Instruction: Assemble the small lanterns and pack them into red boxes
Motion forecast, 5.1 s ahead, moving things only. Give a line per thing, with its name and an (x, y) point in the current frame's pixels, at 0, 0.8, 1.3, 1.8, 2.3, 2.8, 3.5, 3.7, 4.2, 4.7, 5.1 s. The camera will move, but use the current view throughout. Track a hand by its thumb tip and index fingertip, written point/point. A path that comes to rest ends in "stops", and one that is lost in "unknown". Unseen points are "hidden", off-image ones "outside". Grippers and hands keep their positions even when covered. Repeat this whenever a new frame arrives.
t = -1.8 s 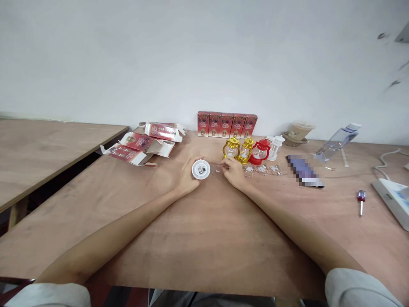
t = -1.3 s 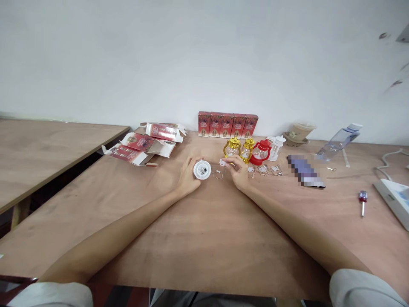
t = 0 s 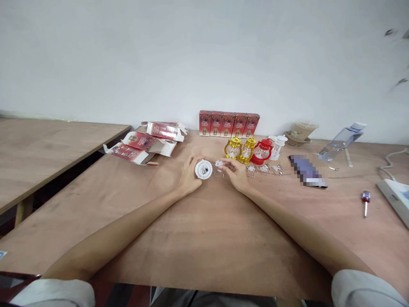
small white battery cover: (219, 164) (209, 171) (208, 174) (207, 176) (207, 176) (206, 175) (205, 174) (202, 171) (202, 169) (203, 171) (205, 175)
tiny metal screw: (219, 171) (219, 171) (219, 171) (219, 171) (219, 171) (219, 171) (219, 171) (219, 171) (219, 171) (214, 174) (207, 178)
left hand: (198, 177)/(205, 160) (206, 177)/(213, 164) (206, 179)/(214, 166) (205, 179)/(214, 166) (208, 177)/(212, 168) (207, 176)/(211, 169) (207, 176)/(211, 168) (202, 172)/(207, 162) (198, 173)/(206, 161) (202, 174)/(208, 162) (205, 176)/(211, 165)
right hand: (220, 167)/(219, 162) (211, 171)/(205, 173) (209, 171)/(208, 176) (209, 173)/(207, 177) (206, 175)/(210, 177) (205, 175)/(208, 173) (207, 175)/(208, 177) (219, 164)/(218, 162) (219, 170)/(218, 173) (216, 174)/(214, 176) (211, 179)/(209, 182)

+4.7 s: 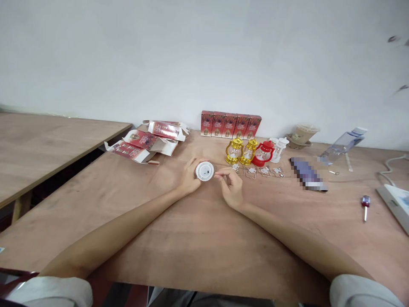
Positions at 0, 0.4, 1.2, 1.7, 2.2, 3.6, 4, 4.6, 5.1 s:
white lantern: (205, 171) (207, 174) (207, 174) (207, 176) (206, 169) (197, 161) (200, 161) stops
tiny metal screw: (215, 174) (209, 178) (208, 178) (209, 180) hidden hidden hidden hidden hidden
left hand: (204, 174)/(209, 163) (206, 176)/(213, 165) (207, 176)/(212, 164) (210, 177)/(213, 165) (205, 175)/(208, 157) (195, 154)/(191, 155) (198, 156)/(194, 156) (199, 156)/(197, 157) (199, 155)/(197, 156)
right hand: (218, 174)/(216, 176) (213, 180)/(210, 182) (212, 180)/(207, 181) (211, 179)/(211, 180) (223, 171)/(223, 168) (223, 164)/(222, 165) stops

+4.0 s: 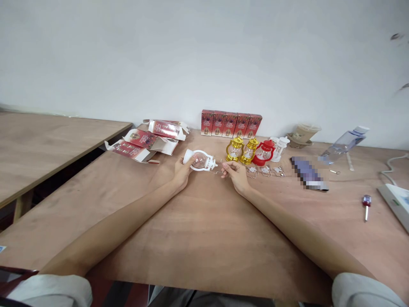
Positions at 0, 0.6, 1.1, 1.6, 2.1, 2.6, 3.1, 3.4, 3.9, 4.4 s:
white lantern: (200, 160) (201, 161) (201, 161) (199, 160) (202, 162) (200, 161) (210, 160) (213, 163) (215, 163) (225, 165)
thin wire lantern handle: (219, 167) (219, 167) (219, 168) (219, 167) (219, 168) (219, 167) (232, 155) hidden hidden hidden
left hand: (198, 155)/(194, 155) (199, 155)/(197, 156) (199, 154)/(197, 156) (195, 152)/(195, 155) (199, 154)/(197, 157) (195, 153)/(194, 156) (206, 161)/(198, 159) (210, 168)/(206, 165) (212, 170)/(208, 165) (174, 148)/(179, 145)
right hand: (223, 164)/(222, 165) (222, 164)/(223, 167) (223, 164)/(224, 166) (221, 165)/(222, 167) (221, 165)/(221, 166) (218, 166)/(219, 168) (236, 150)/(241, 148) (213, 173)/(214, 169) (216, 163)/(223, 155) (221, 168)/(226, 155)

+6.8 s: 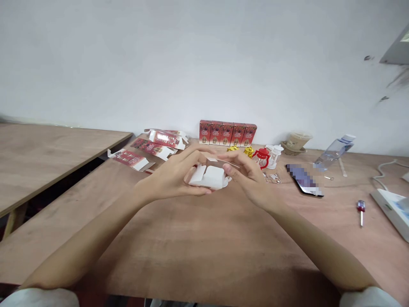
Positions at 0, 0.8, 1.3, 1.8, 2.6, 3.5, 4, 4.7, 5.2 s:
left hand: (212, 192)/(205, 173) (209, 193)/(200, 185) (208, 181)/(212, 168) (209, 183)/(215, 164) (213, 180)/(217, 167) (214, 179)/(210, 154) (214, 177)/(213, 159) (214, 181)/(219, 167) (215, 185)/(212, 160)
right hand: (223, 167)/(217, 161) (225, 170)/(223, 170) (221, 170)/(210, 171) (217, 183)/(213, 186) (210, 176)/(219, 182) (215, 174)/(229, 183) (214, 174)/(229, 183) (212, 175)/(223, 181) (212, 175)/(216, 157)

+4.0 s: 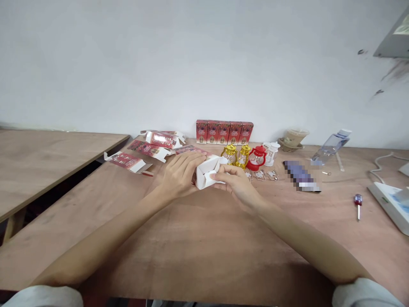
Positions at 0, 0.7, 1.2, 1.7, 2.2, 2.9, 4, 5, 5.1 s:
white lantern: (222, 165) (222, 165) (222, 165) (222, 165) (222, 165) (219, 171) (213, 158) (215, 161) (213, 161)
red cardboard lantern box: (201, 167) (201, 167) (202, 169) (199, 154) (190, 164) (188, 173) (201, 181) (212, 185) (211, 186)
left hand: (209, 177)/(208, 158) (210, 180)/(213, 166) (211, 184)/(206, 160) (211, 178)/(195, 149) (197, 158)/(178, 140) (198, 168)/(174, 148) (206, 183)/(203, 161) (209, 190)/(196, 167) (209, 189)/(196, 167)
right hand: (208, 174)/(224, 182) (207, 174)/(219, 180) (207, 175)/(210, 156) (207, 179)/(203, 167) (204, 197)/(187, 204) (212, 174)/(224, 159) (222, 158)/(206, 146) (209, 173)/(214, 146) (207, 171)/(213, 147)

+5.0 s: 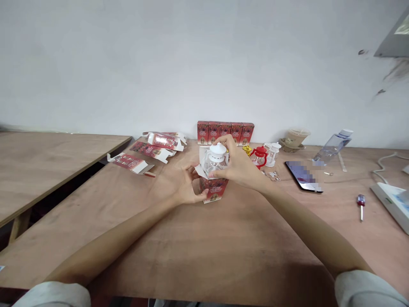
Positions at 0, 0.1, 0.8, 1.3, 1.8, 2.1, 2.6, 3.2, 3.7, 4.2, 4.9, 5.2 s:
white lantern: (217, 161) (214, 162) (210, 164) (207, 168) (212, 170) (217, 176) (217, 176) (216, 174) (215, 177) hidden hidden hidden
red cardboard lantern box: (213, 186) (213, 187) (213, 187) (213, 187) (214, 185) (215, 184) (214, 184) (214, 185) (213, 185) (212, 185) (213, 182) (201, 156)
right hand: (210, 174)/(215, 147) (208, 172)/(215, 148) (209, 176)/(208, 153) (213, 174)/(207, 163) (215, 175)/(215, 174) (217, 170)/(212, 175) (220, 170)/(215, 177) (220, 161)/(219, 153) (212, 168)/(204, 151) (217, 175)/(203, 167) (213, 193)/(208, 171) (202, 166)/(200, 146)

